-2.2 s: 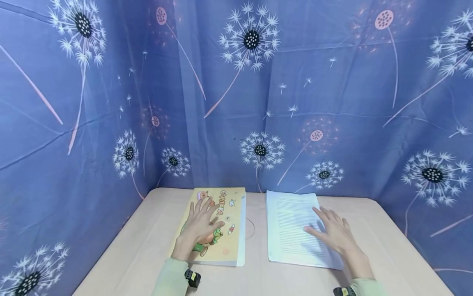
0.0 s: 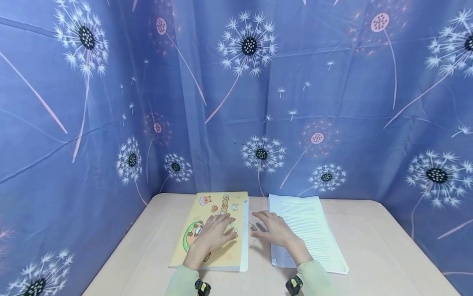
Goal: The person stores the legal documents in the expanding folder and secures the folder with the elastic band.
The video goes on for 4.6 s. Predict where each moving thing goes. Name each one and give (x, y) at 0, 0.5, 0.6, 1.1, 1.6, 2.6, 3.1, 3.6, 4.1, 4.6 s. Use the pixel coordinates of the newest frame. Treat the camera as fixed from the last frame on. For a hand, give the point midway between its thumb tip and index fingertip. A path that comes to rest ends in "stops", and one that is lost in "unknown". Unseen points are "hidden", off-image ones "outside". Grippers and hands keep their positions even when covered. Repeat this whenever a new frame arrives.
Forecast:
left hand: (238, 227) (242, 229) (242, 229) (243, 231) (244, 233) (247, 239) (248, 247) (246, 235) (239, 224) (231, 216)
right hand: (254, 223) (248, 226) (247, 227) (247, 231) (247, 235) (247, 239) stops

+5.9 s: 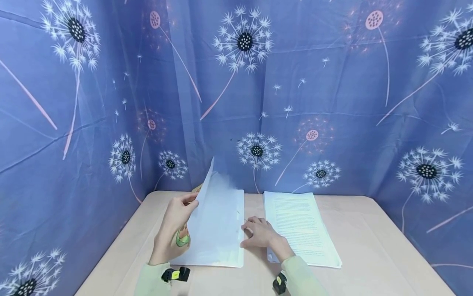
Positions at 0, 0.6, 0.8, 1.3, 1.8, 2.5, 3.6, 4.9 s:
right hand: (244, 237) (244, 236) (245, 232) (257, 223) (274, 219) (296, 216) (318, 219) (323, 223)

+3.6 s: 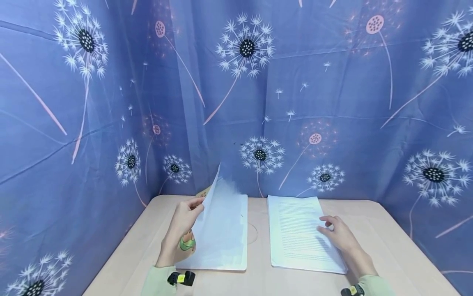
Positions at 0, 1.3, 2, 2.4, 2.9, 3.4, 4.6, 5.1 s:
printed white document: (302, 232) (302, 232) (302, 228) (303, 220) (300, 211) (296, 199) (268, 178) (257, 180)
right hand: (322, 223) (328, 228) (329, 219) (328, 212) (327, 204) (327, 193) (298, 174) (287, 175)

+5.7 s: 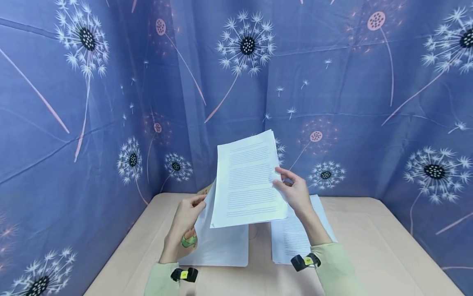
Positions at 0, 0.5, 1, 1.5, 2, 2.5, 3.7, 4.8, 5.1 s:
yellow cartoon expanding folder: (212, 231) (211, 235) (212, 240) (211, 242) (212, 242) (213, 241) (216, 239) stops
printed white document: (248, 181) (242, 185) (240, 192) (240, 196) (239, 198) (235, 201) (229, 201) (226, 202) (228, 198)
right hand: (277, 174) (271, 178) (268, 182) (268, 186) (267, 188) (260, 190) (248, 192) (241, 194) (244, 190)

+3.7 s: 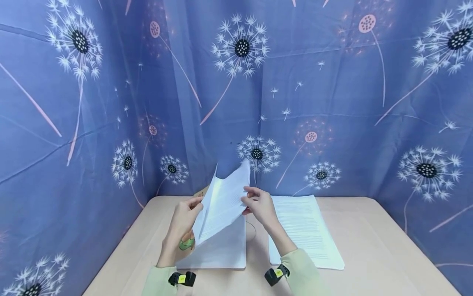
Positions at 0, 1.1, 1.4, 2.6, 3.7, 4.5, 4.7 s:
printed white document: (225, 203) (223, 203) (224, 200) (215, 209) (211, 213) stops
right hand: (244, 193) (237, 195) (240, 191) (229, 198) (222, 204) stops

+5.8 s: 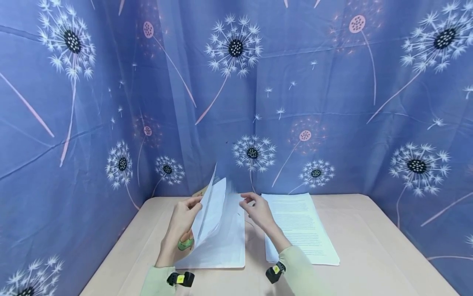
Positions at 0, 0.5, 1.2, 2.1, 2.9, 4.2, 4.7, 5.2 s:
right hand: (243, 199) (264, 201) (288, 204) (314, 213) (330, 221) (325, 229) (326, 227) (327, 223)

